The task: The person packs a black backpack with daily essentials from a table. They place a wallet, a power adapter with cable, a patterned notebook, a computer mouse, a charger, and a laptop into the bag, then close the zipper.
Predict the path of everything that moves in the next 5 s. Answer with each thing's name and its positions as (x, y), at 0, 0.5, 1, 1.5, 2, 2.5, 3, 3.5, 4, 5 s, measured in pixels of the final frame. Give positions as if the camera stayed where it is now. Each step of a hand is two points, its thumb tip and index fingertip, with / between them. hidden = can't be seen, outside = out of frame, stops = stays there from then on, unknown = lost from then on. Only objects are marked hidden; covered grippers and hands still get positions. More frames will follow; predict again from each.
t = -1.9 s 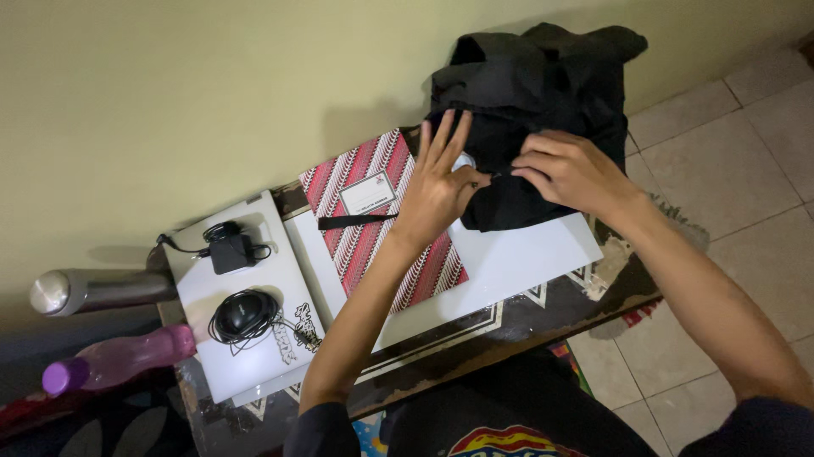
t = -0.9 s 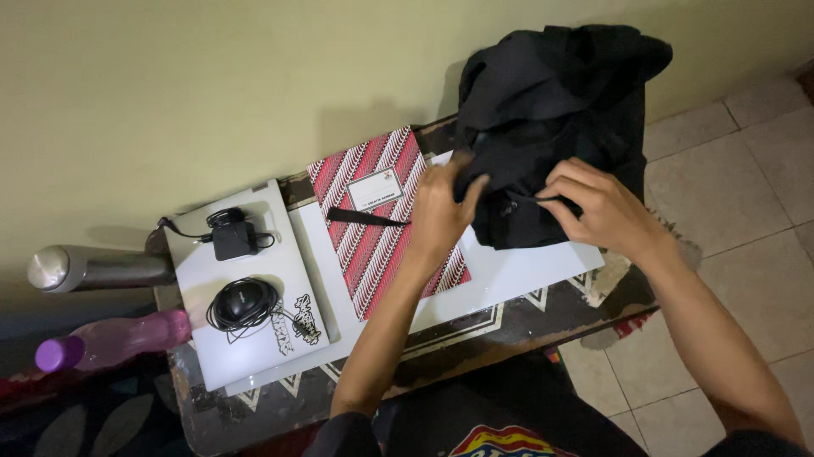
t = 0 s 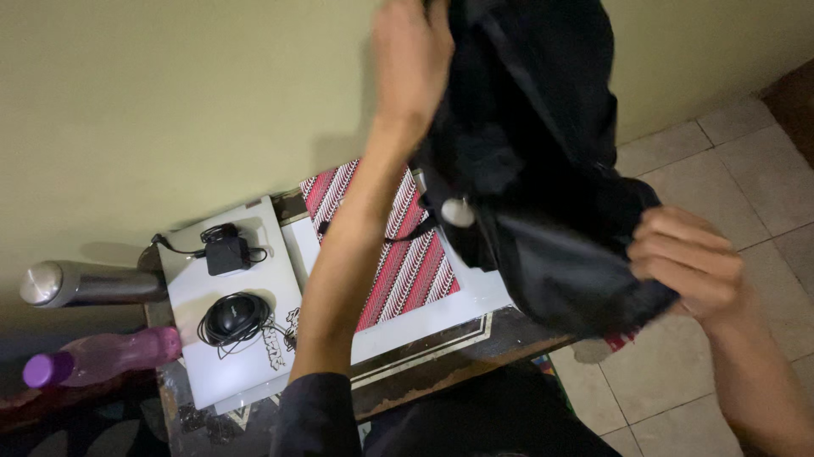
black backpack: (534, 159) (521, 155) (508, 154) (498, 163) (490, 167) (483, 147) (485, 136) (483, 138) (488, 144) (499, 158)
red patterned notebook: (388, 241) (388, 241) (388, 241) (376, 235) (379, 236) (379, 230) (379, 229) (396, 253) (363, 269) (460, 137)
left hand: (434, 1)/(427, 0) (438, 0)/outside (378, 244)/(320, 242) (399, 265)/(308, 245) (396, 260)/(309, 244) (347, 206)/(296, 207) (356, 204)/(298, 180) (363, 238)/(312, 203) (301, 217)/(298, 210) (349, 171)/(358, 149)
right hand: (613, 269)/(641, 272) (612, 279)/(602, 277) (571, 291)/(560, 280) (569, 246)/(551, 238) (497, 209)/(508, 203) (491, 104)/(493, 18) (494, 67)/outside (489, 68)/outside unknown

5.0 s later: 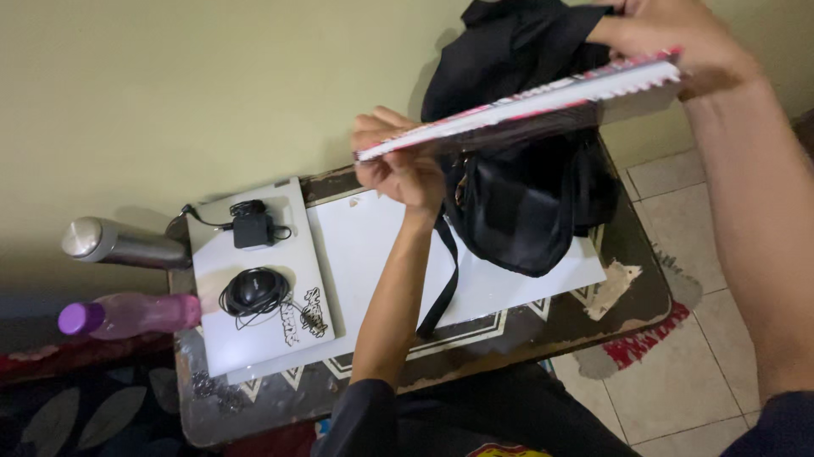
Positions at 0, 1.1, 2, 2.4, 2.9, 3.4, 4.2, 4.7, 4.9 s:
black backpack: (528, 159) (539, 149) (529, 164) (525, 169) (514, 171) (506, 131) (490, 139) (503, 160) (500, 164)
red patterned notebook: (521, 117) (576, 123) (543, 117) (532, 117) (544, 118) (609, 143) (609, 76) (600, 111) (567, 68)
left hand: (392, 155)/(399, 137) (505, 136)/(464, 111) (447, 131)/(429, 79) (462, 119)/(423, 73) (429, 106)/(426, 81) (448, 46)/(430, 30) (468, 140)/(465, 105) (477, 182)/(471, 154) (445, 175)/(435, 155)
right hand: (579, 36)/(582, 46) (687, 39)/(682, 48) (620, 40)/(637, 35) (547, 107)/(593, 59) (593, 117)/(635, 88) (658, 167)/(714, 145) (684, 98)/(723, 80) (668, 89)/(703, 40) (632, 85)/(658, 27)

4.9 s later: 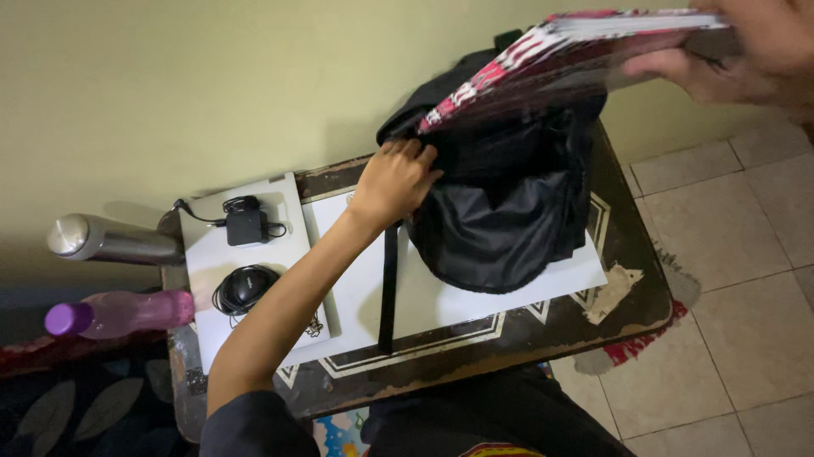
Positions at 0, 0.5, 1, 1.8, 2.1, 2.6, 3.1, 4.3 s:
black backpack: (496, 165) (487, 184) (489, 224) (518, 206) (515, 167) (506, 136) (503, 133) (486, 113)
red patterned notebook: (566, 70) (485, 98) (514, 77) (501, 125) (479, 115) (473, 93) (470, 81) (513, 67)
left hand: (439, 175)/(430, 154) (468, 181)/(459, 175) (533, 193)/(552, 177) (555, 184)/(569, 171) (548, 167)/(566, 155) (419, 119)/(389, 91) (390, 56)/(381, 38) (437, 87)/(442, 52)
right hand: (632, 90)/(660, 30) (518, 90)/(570, 43) (533, 57)/(560, 16) (522, 141)/(548, 123) (540, 126)/(527, 91) (506, 99)/(534, 68) (508, 96)/(548, 57) (568, 88)/(608, 64)

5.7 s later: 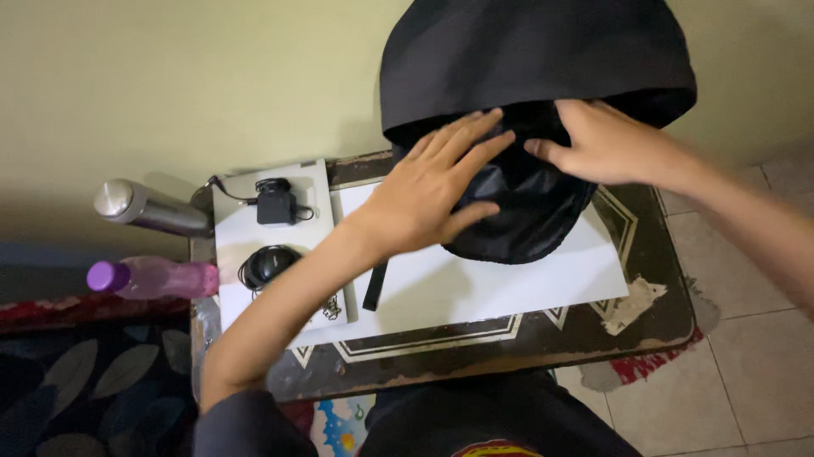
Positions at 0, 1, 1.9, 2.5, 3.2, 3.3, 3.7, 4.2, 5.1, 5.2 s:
black backpack: (528, 121) (536, 127) (536, 127) (536, 127) (536, 127) (536, 127) (538, 138) (529, 145) (507, 137) (507, 137)
black wired mouse: (267, 265) (267, 265) (291, 273) (405, 288) (536, 238) (562, 211) (524, 139) (528, 180) hidden hidden
left hand: (492, 210)/(506, 136) (301, 319)/(239, 269) (312, 288)/(272, 261) (421, 311)/(382, 259) (506, 305)/(481, 199) (502, 282)/(478, 168) (483, 222)/(479, 201) (480, 251)/(474, 247) (392, 253)/(380, 233) (364, 245)/(345, 228)
right hand: (527, 148)/(538, 97) (430, 321)/(421, 316) (382, 337)/(370, 314) (412, 305)/(417, 245) (514, 255)/(521, 213) (536, 232)/(549, 182) (520, 167)/(505, 122) (553, 184)/(545, 177) (532, 172)/(523, 139) (528, 173)/(521, 138)

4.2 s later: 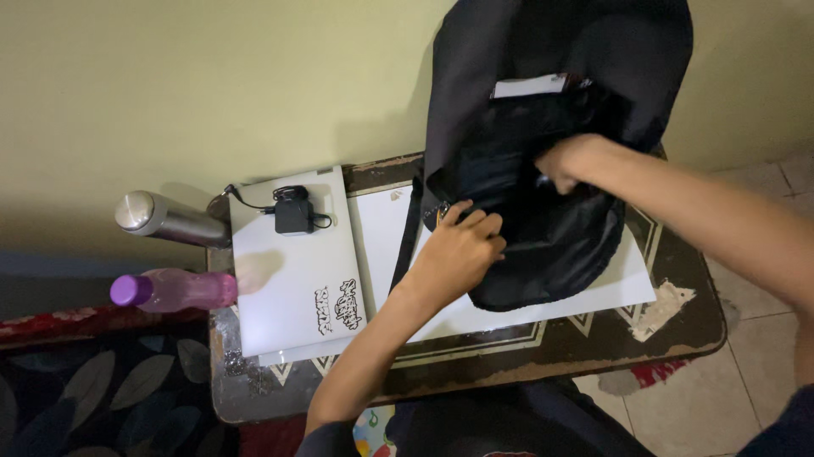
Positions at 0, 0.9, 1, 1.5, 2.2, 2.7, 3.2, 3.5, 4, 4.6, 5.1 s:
black backpack: (547, 146) (534, 143) (534, 143) (534, 143) (534, 143) (534, 143) (534, 143) (534, 143) (534, 143) (531, 153) (542, 152)
black power adapter with cable: (293, 212) (293, 212) (293, 212) (293, 212) (274, 220) (411, 331) (435, 310) (513, 335) (552, 271) (527, 150) hidden
left hand: (501, 259)/(494, 254) (410, 261)/(398, 241) (381, 252)/(361, 235) (320, 233)/(262, 180) (289, 231)/(272, 223) (393, 366)/(374, 354) (441, 345)/(407, 348) (498, 365)/(478, 352) (527, 307)/(524, 293) (501, 258)/(504, 231) (488, 250)/(499, 239)
right hand: (570, 185)/(561, 177) (554, 176)/(544, 142) (552, 178)/(544, 142) (548, 259)/(538, 249) (500, 291)/(490, 285) (440, 275)/(415, 240) (509, 318)/(483, 271) (529, 354)/(482, 263) (536, 304)/(528, 259) (513, 169)/(534, 131) (512, 234)/(469, 207)

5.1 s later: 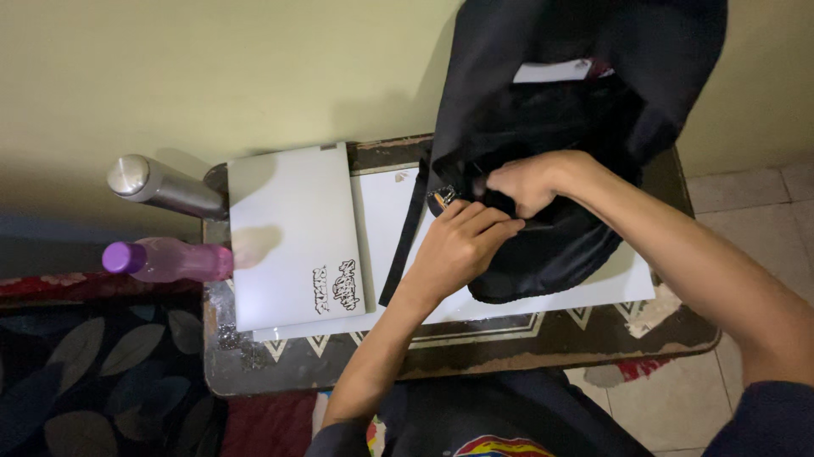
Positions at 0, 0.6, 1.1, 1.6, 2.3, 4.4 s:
black backpack: (560, 140) (567, 134) (567, 128) (567, 128) (567, 128) (526, 153)
silver laptop with stickers: (295, 236) (295, 236) (295, 236) (295, 236) (295, 231) (729, 66)
left hand: (503, 235)/(516, 224) (500, 234)/(512, 221) (502, 251)/(510, 230) (331, 276)/(304, 268) (269, 275)/(222, 286) (516, 132)/(524, 80)
right hand: (523, 222)/(480, 193) (522, 199)/(505, 189) (505, 190)/(480, 163) (528, 213)/(525, 207) (353, 230)/(358, 218) outside

